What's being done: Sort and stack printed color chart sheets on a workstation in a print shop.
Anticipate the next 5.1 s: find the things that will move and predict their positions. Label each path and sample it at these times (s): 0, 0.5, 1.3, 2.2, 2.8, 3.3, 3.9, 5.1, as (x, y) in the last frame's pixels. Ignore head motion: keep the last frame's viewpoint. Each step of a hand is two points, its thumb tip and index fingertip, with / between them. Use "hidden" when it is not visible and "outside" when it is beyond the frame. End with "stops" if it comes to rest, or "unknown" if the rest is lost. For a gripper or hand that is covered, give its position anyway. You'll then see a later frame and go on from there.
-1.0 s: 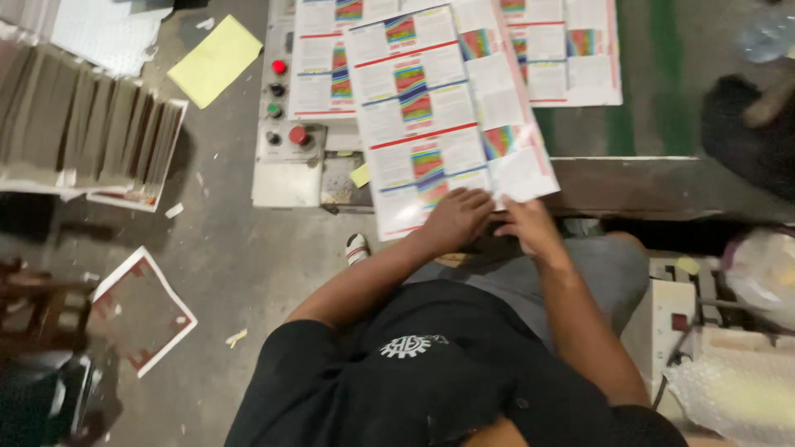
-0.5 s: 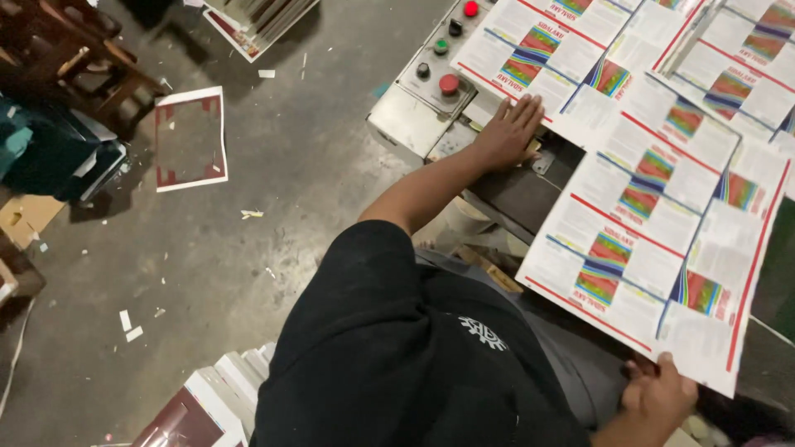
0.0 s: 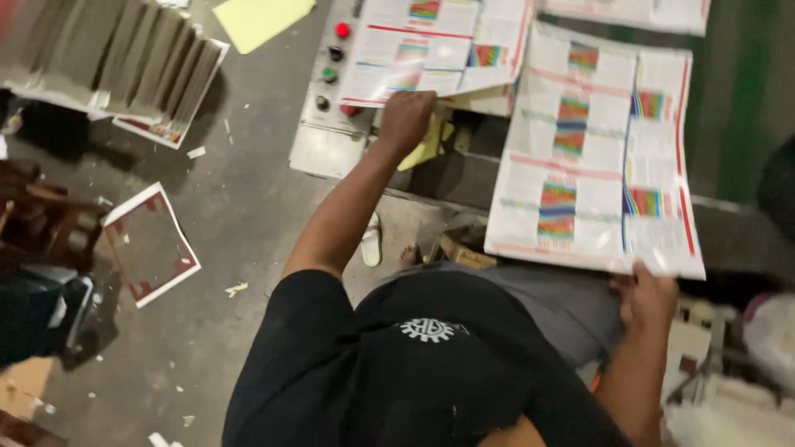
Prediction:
printed color chart sheet: (596, 149) (634, 100) outside outside hidden hidden hidden hidden
printed color chart sheet: (441, 31) (503, 47) (560, 19) (652, 133) (665, 64) outside outside hidden
printed color chart sheet: hidden hidden outside outside (473, 48) (515, 96) (610, 156) outside
printed color chart sheet: hidden hidden hidden hidden hidden outside outside (516, 40)
left hand: (429, 108)/(431, 105) (432, 142)/(431, 140) (460, 149)/(467, 138) (447, 163)/(449, 146) (441, 150)/(444, 142) (512, 210)/(516, 195) (426, 138)/(428, 117) (435, 146)/(439, 139)
right hand: (635, 262)/(642, 247) (652, 202)/(650, 195) (570, 167)/(568, 159) (639, 245)/(635, 233) (631, 188)/(634, 183) (542, 209)/(536, 201) (636, 273)/(637, 264) (616, 177)/(622, 172)

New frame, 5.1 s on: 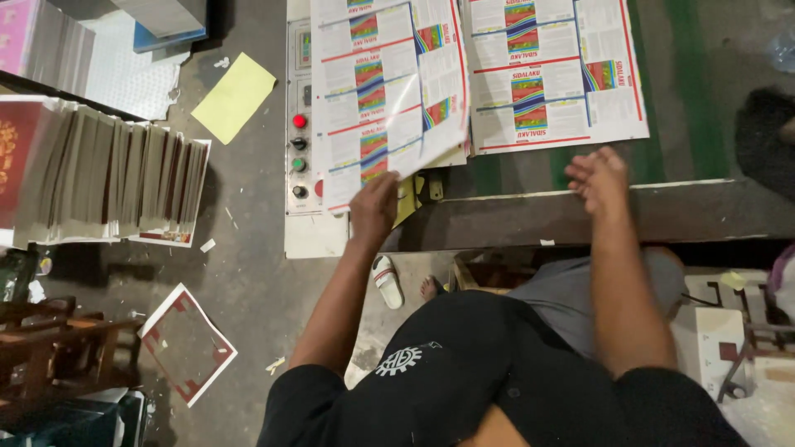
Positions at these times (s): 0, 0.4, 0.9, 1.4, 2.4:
printed color chart sheet: (391, 97) (455, 130) (576, 149) (566, 134) (590, 69)
printed color chart sheet: hidden (343, 81) (343, 81) (412, 107) (498, 151)
left hand: (393, 184)/(394, 177) (485, 226)/(487, 213) (398, 180)/(392, 154) (392, 170)/(392, 169) (441, 194)/(444, 180)
right hand: (587, 157)/(593, 151) (517, 209)/(512, 203) (628, 238)/(626, 232) (601, 214)/(599, 205) (561, 229)/(556, 222)

